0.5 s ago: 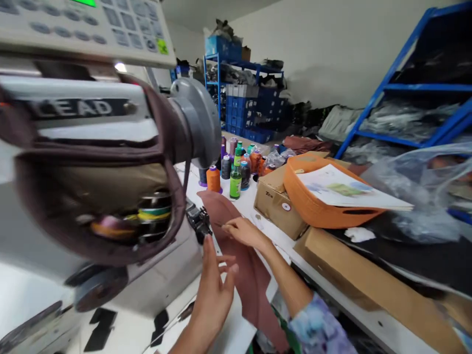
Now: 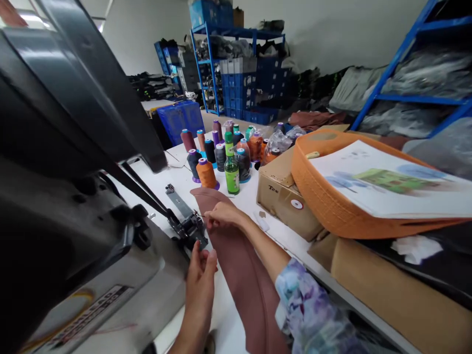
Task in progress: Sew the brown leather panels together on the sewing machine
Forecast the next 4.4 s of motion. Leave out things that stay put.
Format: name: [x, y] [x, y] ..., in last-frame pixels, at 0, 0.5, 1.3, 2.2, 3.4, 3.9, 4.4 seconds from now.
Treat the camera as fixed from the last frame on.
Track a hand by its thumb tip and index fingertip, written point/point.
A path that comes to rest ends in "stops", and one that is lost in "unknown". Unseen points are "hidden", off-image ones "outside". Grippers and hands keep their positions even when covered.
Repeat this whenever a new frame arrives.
metal bobbin wound with brown thread: [210, 342] hidden hidden outside hidden hidden hidden
right hand: [202, 214]/[210, 226] [203, 216]/[208, 226] [206, 216]/[214, 227] outside unknown

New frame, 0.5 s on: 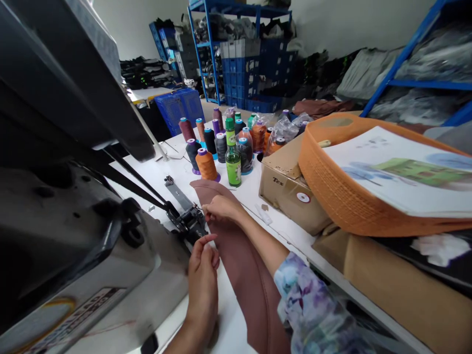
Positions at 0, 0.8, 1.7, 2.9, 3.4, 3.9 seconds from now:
left hand: [213, 244]/[214, 239] [218, 264]/[216, 275] outside unknown
right hand: [202, 209]/[208, 220] [205, 210]/[214, 221] outside unknown

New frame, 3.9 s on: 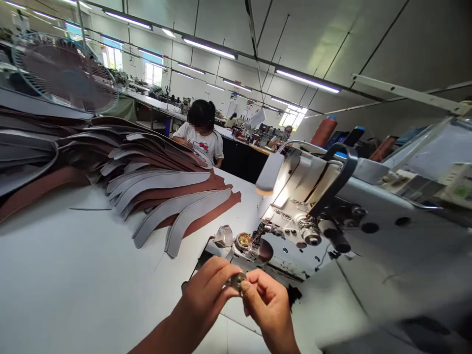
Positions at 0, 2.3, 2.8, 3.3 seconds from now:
metal bobbin wound with brown thread: [237, 282] [246, 237] stops
left hand: [232, 280]/[242, 275] [255, 225]/[247, 226] unknown
right hand: [243, 281]/[240, 293] [264, 278]/[256, 257] [274, 291]/[264, 269] [265, 279]/[251, 277]

